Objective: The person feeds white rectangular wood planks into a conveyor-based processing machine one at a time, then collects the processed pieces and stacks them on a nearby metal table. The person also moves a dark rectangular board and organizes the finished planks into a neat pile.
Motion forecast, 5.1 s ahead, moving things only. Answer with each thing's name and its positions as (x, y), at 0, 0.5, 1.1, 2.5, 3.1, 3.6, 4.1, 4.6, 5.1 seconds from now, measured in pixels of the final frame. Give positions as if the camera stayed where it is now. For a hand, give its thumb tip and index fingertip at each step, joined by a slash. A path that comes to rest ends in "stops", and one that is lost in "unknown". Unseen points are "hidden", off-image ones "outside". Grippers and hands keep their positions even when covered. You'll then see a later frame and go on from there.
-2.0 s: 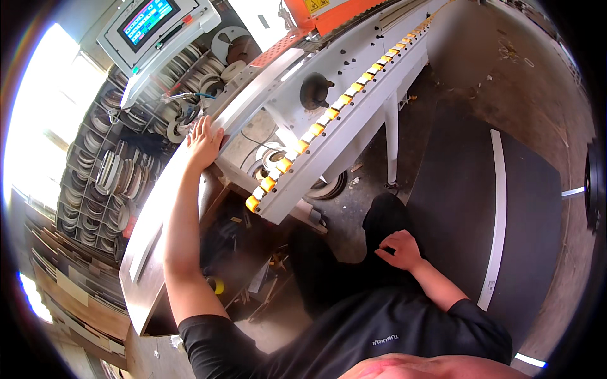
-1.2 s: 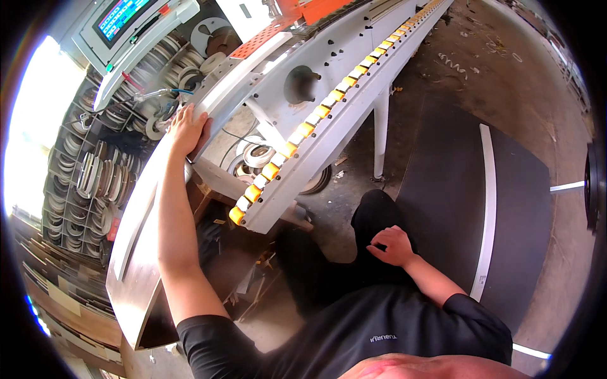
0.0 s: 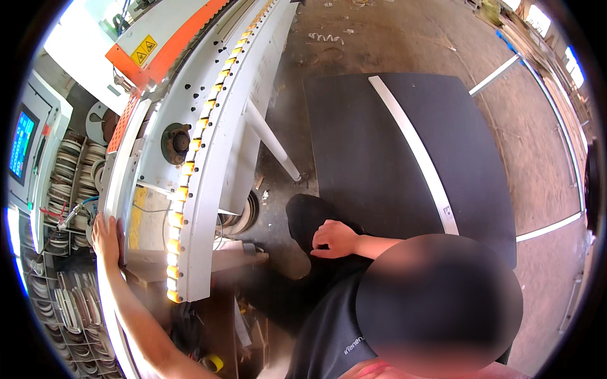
long white wood plank: (109, 214) (108, 213) (110, 213) (108, 242) (118, 181) (125, 157) (137, 119) hidden hidden
long white wood plank: (420, 152) (420, 152) (420, 152) (420, 152) (420, 152) (409, 138) (400, 135) (285, 171) (223, 248)
right hand: (314, 254)/(320, 249) (315, 253)/(321, 249) (314, 251)/(321, 248) (317, 246)/(322, 243) (317, 236)/(318, 232) (428, 195)/(444, 185) (423, 206)/(436, 198) (394, 198)/(410, 183) (345, 208)/(355, 182)

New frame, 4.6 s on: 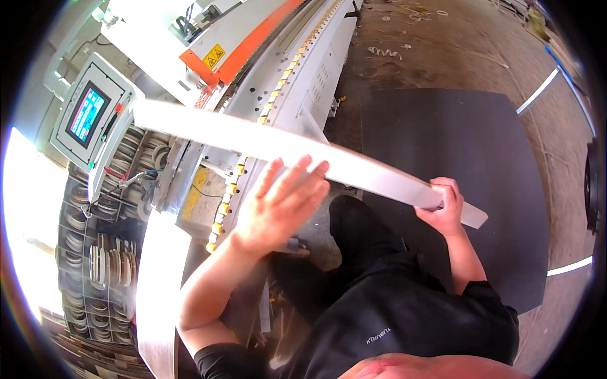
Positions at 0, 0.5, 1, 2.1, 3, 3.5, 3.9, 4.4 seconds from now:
long white wood plank: (318, 159) (256, 198) (165, 213) (163, 196) (158, 208) (158, 213) (158, 211) (162, 205)
left hand: (305, 200)/(316, 187) (229, 234)/(227, 219) (167, 248)/(161, 235) (172, 191)/(168, 191) (174, 188)/(165, 182) stops
right hand: (421, 202)/(434, 188) (369, 200)/(377, 176) (360, 230)/(361, 227) (348, 253)/(354, 250) stops

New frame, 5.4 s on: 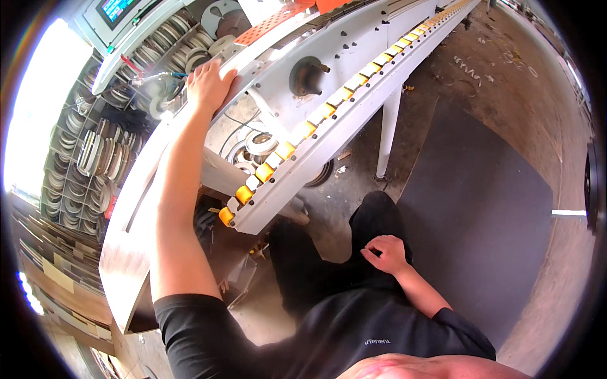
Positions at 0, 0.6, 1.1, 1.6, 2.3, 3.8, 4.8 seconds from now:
long white wood plank: (201, 95) (197, 104) (237, 68) (282, 31) hidden hidden hidden
left hand: (232, 73)/(215, 60) (173, 139)/(157, 122) (215, 92)/(194, 81) (225, 82)/(210, 73) (227, 94)/(219, 82) (271, 366)/(277, 357) outside
right hand: (364, 251)/(370, 251) (366, 252)/(371, 252) (362, 250)/(369, 251) (364, 247)/(370, 249) (343, 242)/(351, 246) outside outside

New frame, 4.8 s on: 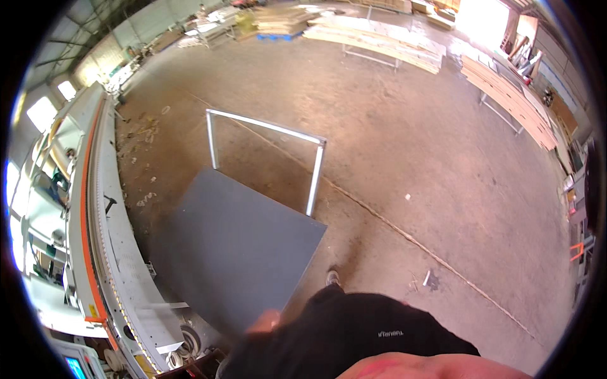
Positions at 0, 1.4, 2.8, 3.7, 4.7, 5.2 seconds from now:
metal cart with dark board top: (237, 251) (237, 251) (197, 83) (198, 61) (189, 51) (185, 49)
left hand: (282, 318)/(278, 320) (290, 124)/(292, 125) (224, 82)/(222, 87) (216, 63)/(218, 63) (202, 52)/(202, 53) (197, 49)/(198, 50)
right hand: (388, 306)/(387, 306) (372, 110)/(373, 114) (286, 59)/(288, 62) (247, 40)/(247, 41) (232, 33)/(233, 33) (227, 36)/(228, 37)

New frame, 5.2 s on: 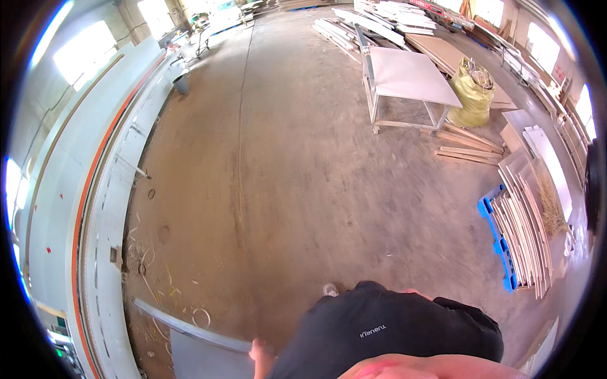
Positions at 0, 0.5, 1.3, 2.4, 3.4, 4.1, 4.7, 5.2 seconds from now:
metal cart with dark board top: (209, 360) (196, 255) (213, 121) (229, 61) (228, 47) (230, 36) (240, 30) (234, 30)
left hand: (257, 339)/(262, 340) (242, 227)/(242, 233) (247, 114)/(245, 122) (250, 60)/(248, 66) (245, 48)/(246, 51) (244, 37)/(245, 39) (249, 33)/(250, 35) (243, 33)/(243, 34)
right hand: (396, 301)/(396, 299) (374, 211)/(376, 214) (349, 113)/(350, 114) (311, 50)/(312, 52) (297, 29)/(298, 31) (292, 37)/(293, 38) (282, 20)/(283, 21) (281, 23)/(282, 24)

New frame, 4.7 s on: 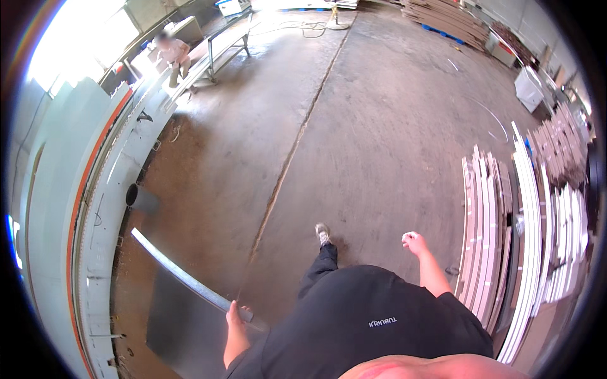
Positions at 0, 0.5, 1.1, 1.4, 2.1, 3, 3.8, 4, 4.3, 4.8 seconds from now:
metal cart with dark board top: (190, 327) (182, 255) (244, 169) (258, 123) (278, 62) (309, 35) (336, 18) (338, 24) (345, 25) (348, 37)
left hand: (234, 301)/(236, 304) (234, 229)/(230, 233) (305, 163)/(298, 172) (295, 112)/(278, 120) (297, 59)/(287, 62) (314, 35)/(308, 38) (351, 18)/(352, 21) (360, 18)/(360, 21) (367, 13)/(368, 15) (337, 35)/(338, 38)
right hand: (403, 239)/(402, 239) (401, 201)/(399, 204) (394, 103)/(394, 107) (383, 76)/(382, 78) (384, 69)/(384, 71) (366, 28)/(366, 28) (327, 10)/(327, 11) (330, 14)/(330, 15) (323, 16)/(322, 18) (307, 14)/(307, 15)

